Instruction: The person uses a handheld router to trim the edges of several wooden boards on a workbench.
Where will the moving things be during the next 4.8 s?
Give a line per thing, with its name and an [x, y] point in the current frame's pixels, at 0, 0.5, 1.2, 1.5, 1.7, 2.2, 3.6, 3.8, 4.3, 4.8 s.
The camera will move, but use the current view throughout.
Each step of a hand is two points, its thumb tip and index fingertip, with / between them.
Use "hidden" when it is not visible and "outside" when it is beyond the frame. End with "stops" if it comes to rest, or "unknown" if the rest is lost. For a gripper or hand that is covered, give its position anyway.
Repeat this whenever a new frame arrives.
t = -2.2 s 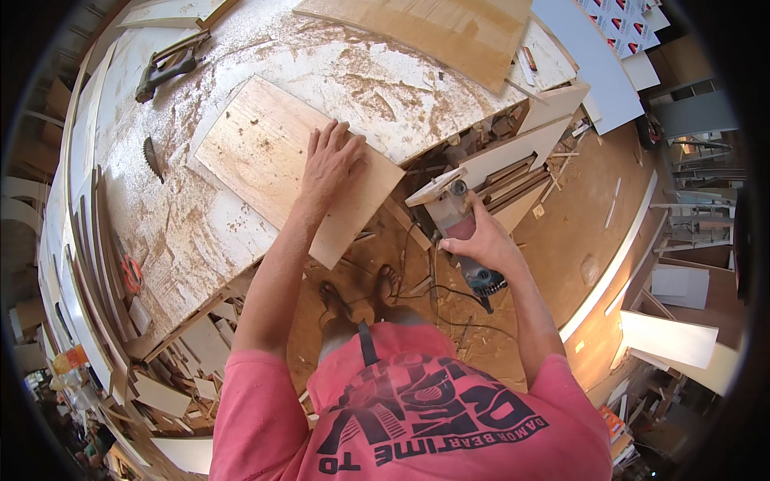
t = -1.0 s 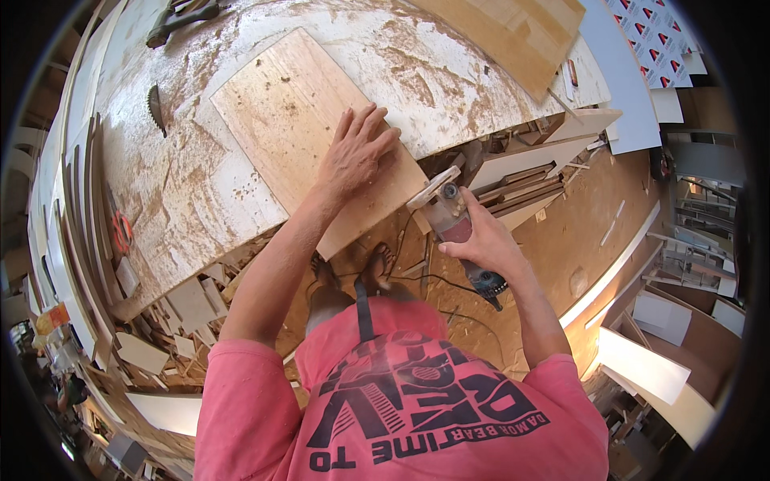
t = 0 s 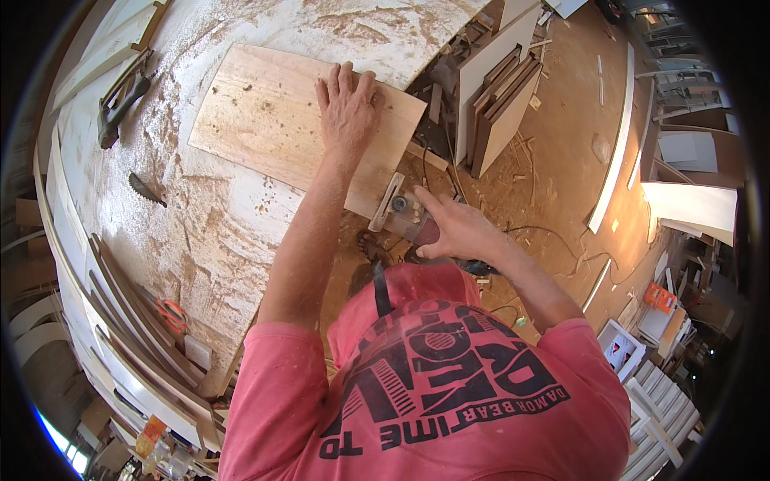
handheld trim router: [421, 226] [396, 266] [506, 172] [495, 162] [487, 168] [488, 214] [548, 268] [548, 268] [551, 261] [551, 248]
small plywood board: [307, 124] [306, 122] [305, 110] [274, 125] [156, 226] [157, 417] stops
large plywood board: [508, 125] [508, 125] [508, 125] [508, 125] [508, 125] [508, 125] [535, 121] [540, 118] [582, 130] [568, 54]
left hand: [380, 93]/[369, 73] [378, 92]/[369, 70] [349, 174]/[351, 172] [302, 190]/[308, 170] [201, 321]/[205, 291] [167, 438]/[164, 425] [502, 135]/[493, 124] [514, 137]/[506, 129] [549, 139]/[541, 128] [479, 177]/[461, 147]
right hand: [424, 255]/[422, 188] [407, 298]/[403, 234] [495, 158]/[496, 141] [483, 152]/[481, 131] [479, 157]/[478, 139] [486, 196]/[489, 189] [555, 257]/[547, 257] [556, 256]/[547, 256] [562, 244]/[555, 242] [565, 233]/[555, 224]

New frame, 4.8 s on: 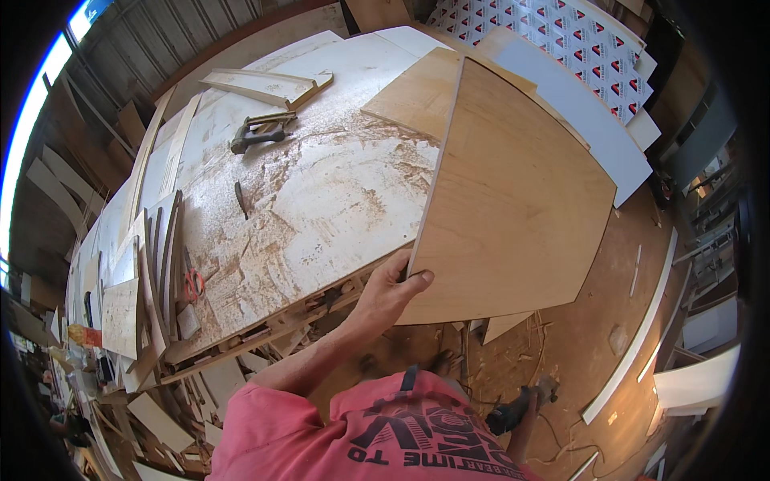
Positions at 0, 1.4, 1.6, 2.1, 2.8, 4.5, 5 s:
handheld trim router: [520, 408] [504, 329] [505, 305] [522, 306] [506, 308] [489, 289] [522, 272]
large plywood board: [505, 204] [352, 245] [340, 251] [334, 247] [335, 261] [350, 268] [357, 236]
left hand: [430, 274]/[431, 260] [248, 321]/[247, 331] [239, 312]/[220, 308] [417, 287]/[420, 300] [344, 317]/[353, 316] [373, 307]/[376, 305] [415, 263]/[418, 265]
right hand: [537, 395]/[533, 388] [490, 332]/[510, 308] [496, 310]/[509, 280] [513, 309]/[518, 283] [502, 323]/[500, 284] [501, 301]/[471, 274] [518, 277]/[514, 254]

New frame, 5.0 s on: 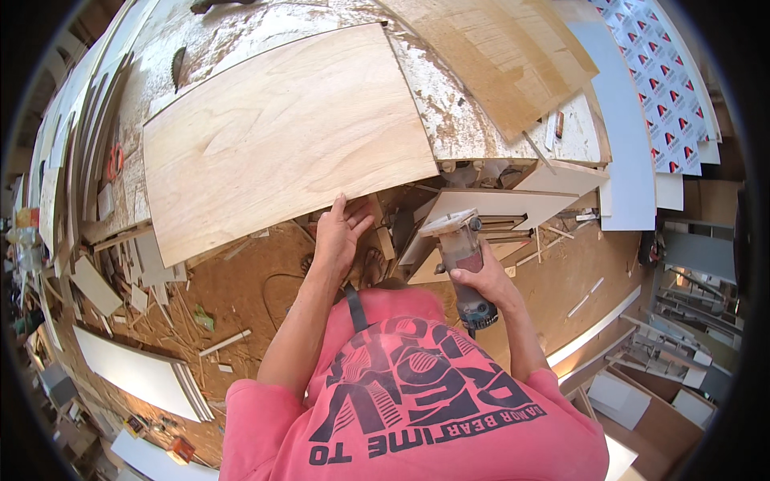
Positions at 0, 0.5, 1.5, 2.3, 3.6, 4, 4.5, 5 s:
handheld trim router: [464, 267] [458, 235] [453, 240] [358, 255] [264, 287] [230, 295] [210, 299] [214, 300]
large plywood board: [286, 138] [295, 140] [303, 130] [298, 135] [255, 158] [239, 158] [235, 164] [216, 167]
left hand: [342, 195]/[350, 195] [301, 132]/[296, 110] [311, 133]/[305, 105] [285, 127]/[281, 102] [192, 182]/[179, 161] [191, 182]/[178, 161] [192, 182]/[186, 161] [179, 226]/[186, 195]
right hand: [454, 274]/[468, 237] [442, 237]/[473, 205] [432, 243]/[470, 210] [337, 266]/[384, 227] [240, 292]/[286, 254] [213, 303]/[253, 267] [193, 307]/[231, 273] [196, 304]/[237, 274]

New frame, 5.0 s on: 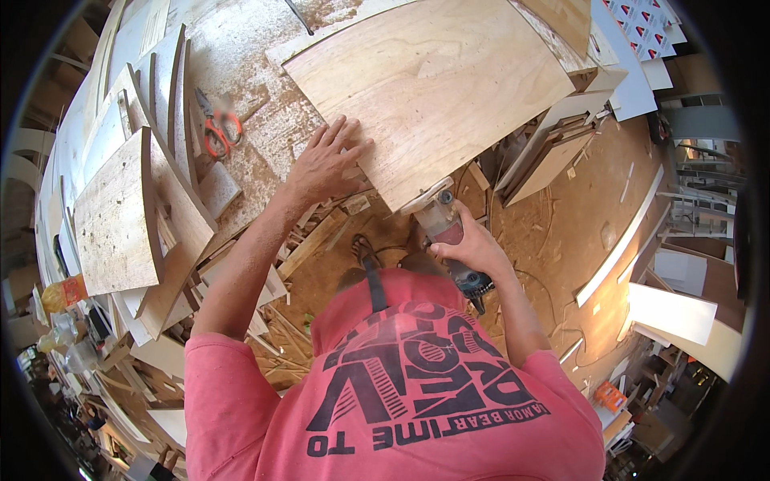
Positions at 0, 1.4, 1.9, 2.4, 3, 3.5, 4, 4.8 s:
handheld trim router: [449, 238] [418, 256] [419, 252] [484, 249] [550, 198] [569, 199] [574, 208] [569, 204]
large plywood board: [427, 90] [424, 93] [425, 90] [430, 79] [439, 101] [450, 69] [499, 74] [465, 85]
left hand: [363, 180]/[370, 138] [362, 178]/[380, 138] [361, 181]/[377, 138] [363, 182]/[353, 176] [389, 232]/[376, 225] [497, 170]/[494, 170] [492, 130]/[482, 133] [403, 130]/[377, 122]
right hand: [435, 250]/[456, 202] [405, 274]/[433, 224] [407, 267]/[434, 221] [472, 249]/[498, 221] [544, 195]/[549, 173] [566, 193]/[569, 176] [571, 211]/[574, 188] [564, 208]/[571, 181]

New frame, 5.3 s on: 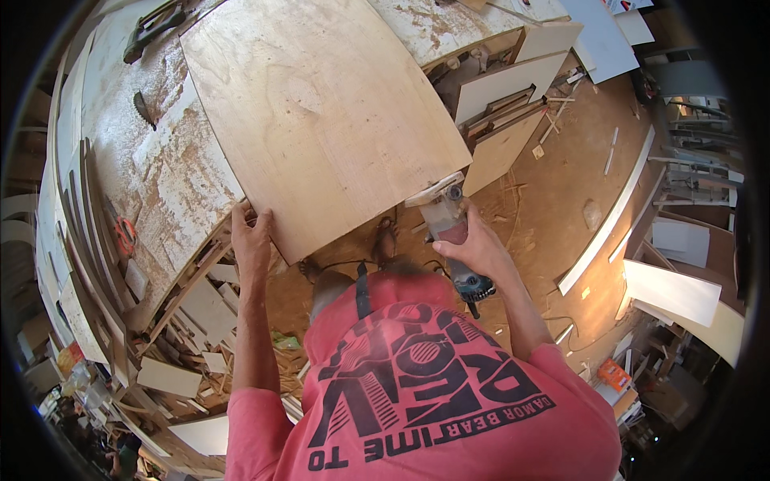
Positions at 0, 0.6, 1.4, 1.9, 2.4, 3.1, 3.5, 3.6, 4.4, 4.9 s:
handheld trim router: [452, 234] [375, 275] [342, 294] [344, 292] [341, 295] [373, 286] [452, 245] [467, 230] [490, 193] [509, 214]
large plywood board: [322, 114] [316, 120] [313, 122] [310, 125] [308, 124] [301, 104] [291, 92] [289, 94] [260, 215] [301, 116]
left hand: [265, 208]/[255, 205] [286, 201]/[283, 200] [293, 200]/[294, 199] [293, 201]/[292, 203] [294, 201]/[292, 204] [283, 182]/[294, 181] [258, 158]/[263, 142] [262, 169]/[261, 150] [316, 287]/[288, 272] [396, 137]/[405, 135]
right hand: [438, 247]/[464, 199] [360, 296]/[392, 240] [327, 316]/[362, 264] [330, 316]/[368, 265] [329, 316]/[361, 263] [360, 301]/[393, 254] [438, 251]/[459, 211] [455, 237]/[472, 201] [478, 197]/[485, 162] [499, 211]/[511, 179]

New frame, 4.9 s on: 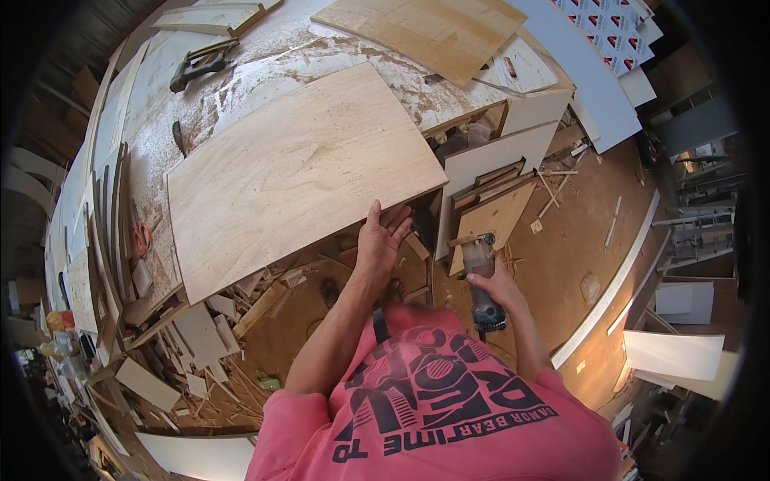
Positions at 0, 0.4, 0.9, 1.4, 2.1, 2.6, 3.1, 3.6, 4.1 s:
handheld trim router: [482, 281] [480, 250] [479, 222] [477, 221] [405, 259] [381, 271] [366, 280] [310, 309] [261, 331]
large plywood board: [303, 174] [314, 165] [321, 165] [315, 168] [307, 175] [302, 179] [296, 187] [283, 202] [280, 201]
left hand: [377, 202]/[389, 202] [341, 192]/[338, 187] [298, 169]/[285, 149] [300, 169]/[287, 150] [309, 165]/[294, 147] [239, 186]/[230, 167] [212, 214]/[200, 197] [221, 206]/[208, 189] [223, 206]/[209, 188]
right hand: [470, 278]/[489, 250] [465, 250]/[490, 219] [463, 224]/[486, 192] [460, 226]/[484, 189] [387, 270]/[423, 227] [361, 281]/[400, 238] [345, 288]/[382, 244] [290, 316]/[330, 275] [246, 341]/[280, 303]

